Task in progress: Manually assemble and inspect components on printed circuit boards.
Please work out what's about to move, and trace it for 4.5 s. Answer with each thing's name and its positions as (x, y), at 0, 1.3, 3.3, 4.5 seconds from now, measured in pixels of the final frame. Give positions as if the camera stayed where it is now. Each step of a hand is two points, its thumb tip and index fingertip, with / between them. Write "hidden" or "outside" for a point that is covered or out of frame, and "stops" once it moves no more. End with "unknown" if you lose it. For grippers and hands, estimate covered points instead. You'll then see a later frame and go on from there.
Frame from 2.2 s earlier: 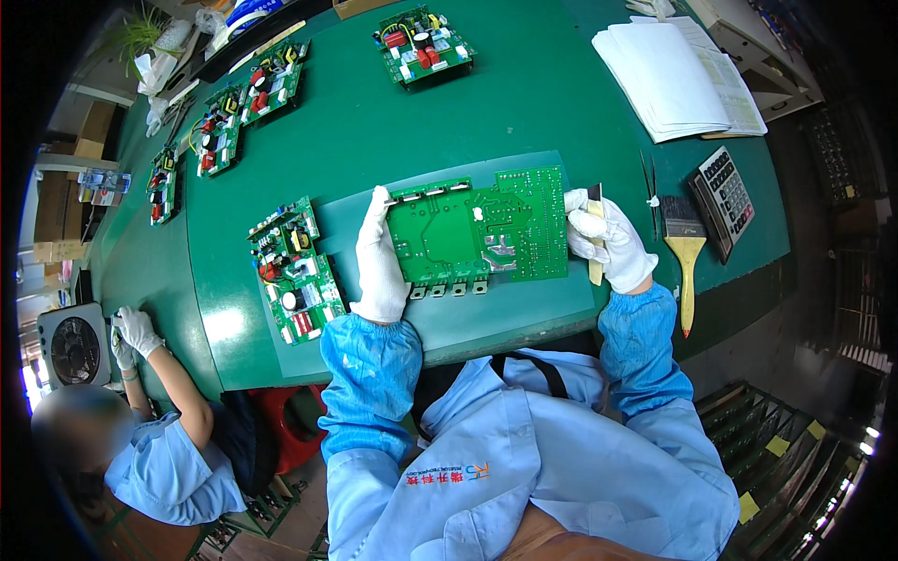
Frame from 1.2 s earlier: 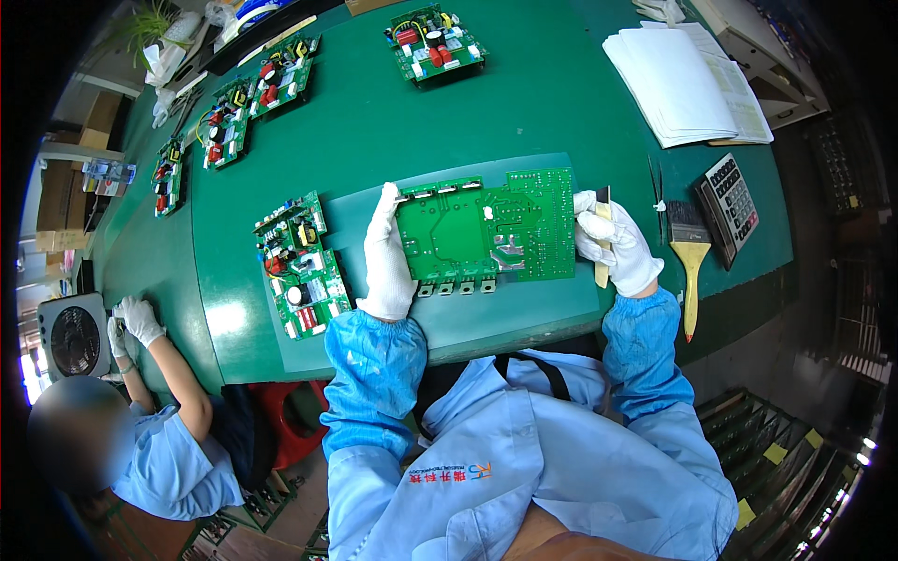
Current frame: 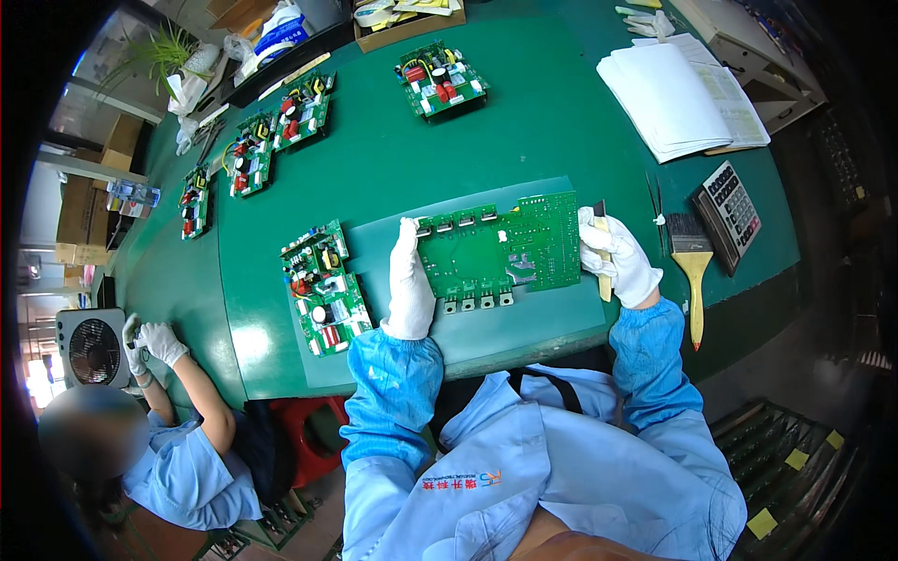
small wooden-handled brush: (603, 251) (606, 251) (604, 252) (590, 213)
right hand: (589, 229)/(575, 225) (536, 219)/(531, 200) (535, 216)/(527, 201) (565, 197)/(571, 175)

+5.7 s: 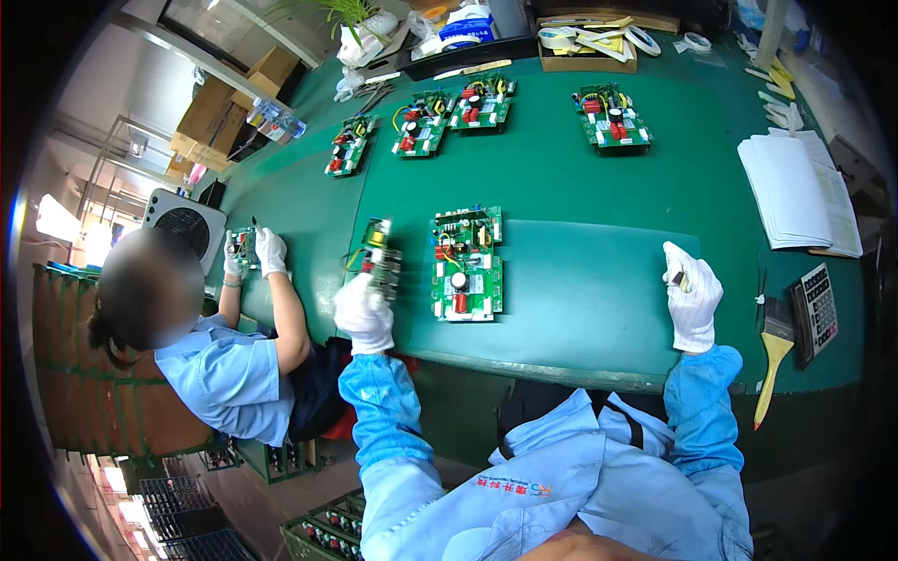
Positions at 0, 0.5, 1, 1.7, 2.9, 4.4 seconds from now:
green circuit board: (376, 264) (399, 270) stops
green circuit board with yellow wire: (610, 118) (610, 118) (610, 118) (610, 118) (610, 118) (622, 262)
small wooden-handled brush: (681, 278) (677, 271) (675, 252) hidden (646, 201) (689, 284)
left hand: (386, 288)/(369, 274) (428, 314)/(409, 291) (486, 294)/(450, 264) (483, 294)/(445, 266) (531, 328)/(518, 295) (610, 326)/(612, 314)
right hand: (680, 271)/(673, 247) (674, 267)/(674, 250) (667, 245)/(667, 232) (663, 253)/(668, 232) (640, 146)/(633, 150) (669, 244)/(659, 241)

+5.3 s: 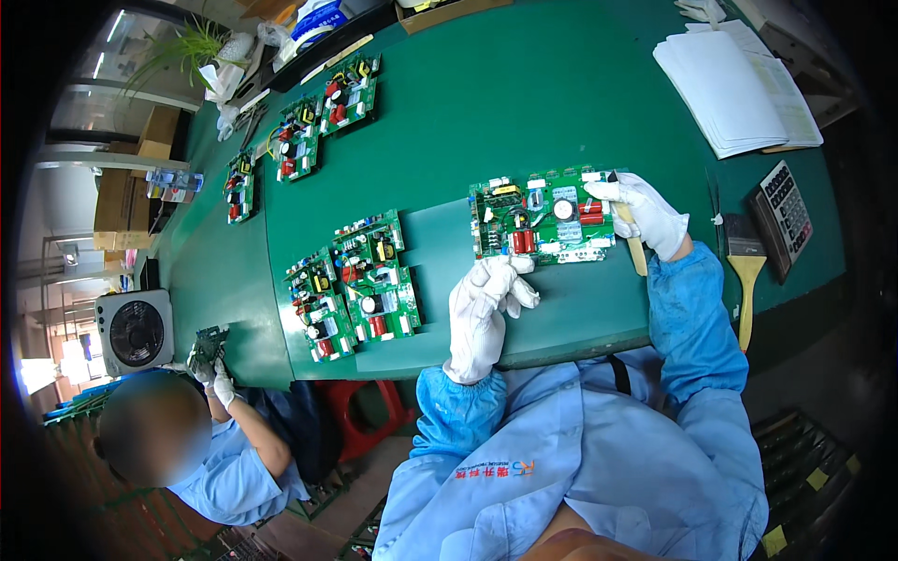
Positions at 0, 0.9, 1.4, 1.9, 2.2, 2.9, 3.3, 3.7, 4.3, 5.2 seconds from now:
green circuit board with yellow wire: (543, 219) (542, 219) (537, 220) (523, 209) (550, 213) (566, 222) (570, 223) (569, 225) (566, 224) (559, 230)
small wooden-handled brush: (627, 226) (627, 225) (623, 240) (627, 229) (639, 239) (641, 246) (644, 243) (643, 243) (645, 247) (639, 251)
left hand: (502, 268)/(523, 265) (524, 285)/(534, 264) (481, 259)/(471, 227) (455, 232)/(442, 210) (460, 224)/(490, 206) (468, 247)/(493, 224) (473, 251)/(498, 230) (471, 251)/(499, 231) (463, 242)/(494, 219) (462, 248)/(485, 219)
right hand: (596, 182)/(582, 179) (592, 183)/(583, 180) (581, 190)/(578, 193) (594, 172)/(593, 186) (611, 172)/(595, 172) (626, 168)/(607, 163) (631, 182)/(613, 172) (635, 173)/(620, 169) (635, 178)/(622, 172) (640, 185)/(618, 175)

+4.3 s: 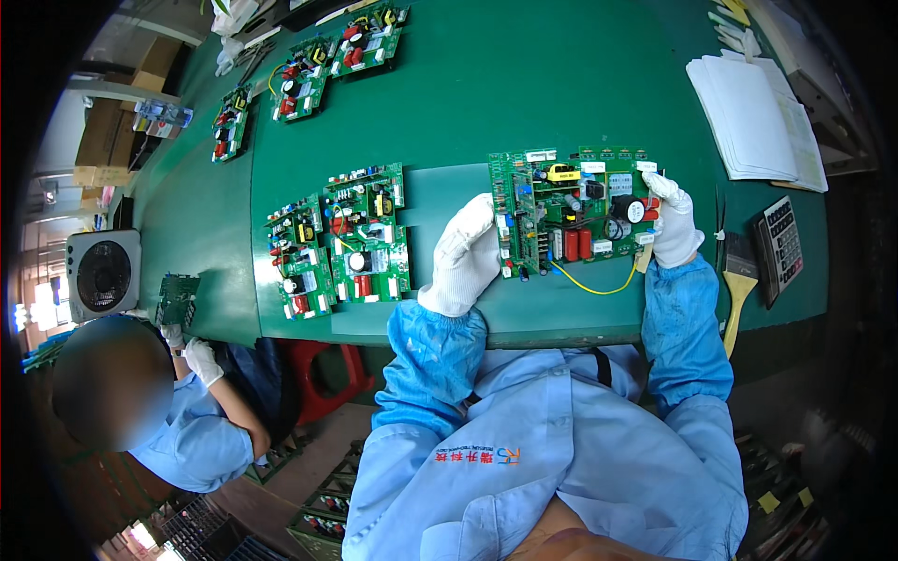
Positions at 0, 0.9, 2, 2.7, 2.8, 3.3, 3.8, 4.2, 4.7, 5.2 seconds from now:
green circuit board with yellow wire: (572, 210) (568, 215) (557, 213) (557, 211) (557, 210) (547, 209) (542, 211) (542, 208) stops
small wooden-handled brush: (647, 248) (646, 251) (639, 240) (638, 243) (637, 241) (631, 246) stops
left hand: (476, 209)/(510, 191) (471, 215)/(497, 190) (464, 203)/(489, 183) (457, 192)/(492, 181) (460, 188)/(496, 176) (448, 184)/(480, 172) (442, 191)/(470, 176) stops
right hand: (649, 179)/(637, 171) (658, 188)/(639, 172) (627, 198)/(606, 187) (631, 193)/(612, 183) (632, 186)/(613, 180) (638, 184)/(609, 180) (632, 197)/(609, 180) (632, 186)/(604, 175) (628, 181)/(601, 176) (629, 177)/(600, 174)

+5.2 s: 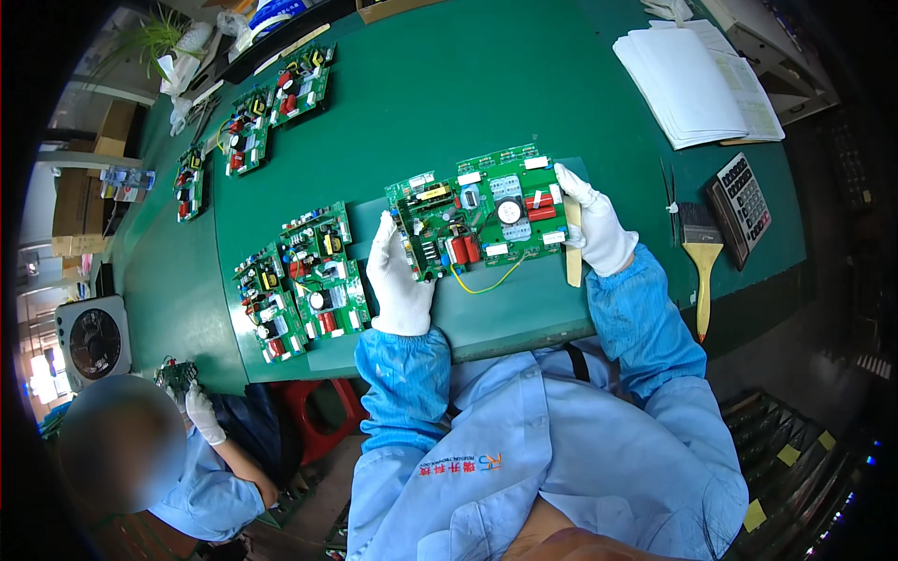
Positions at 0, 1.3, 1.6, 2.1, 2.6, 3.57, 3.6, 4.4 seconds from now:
green circuit board with yellow wire: (478, 213) (478, 214) (478, 217) (483, 216) (483, 217) (516, 218) (515, 219) (510, 225)
small wooden-handled brush: (572, 238) (574, 238) (573, 237) (577, 237) (576, 236) (602, 241) (604, 242) (612, 251)
left hand: (381, 219)/(405, 200) (380, 220)/(406, 199) (379, 225)/(402, 203) (384, 223)/(411, 200) (385, 224)/(413, 200) (445, 220)/(437, 202) (445, 220)/(429, 201) (436, 259)/(464, 209)
right hand: (562, 170)/(532, 173) (566, 168)/(537, 168) (568, 168)/(538, 169) (571, 168)/(545, 163) (573, 164)/(545, 164) (576, 164)/(567, 169) (570, 166)/(566, 173) (578, 192)/(564, 192)

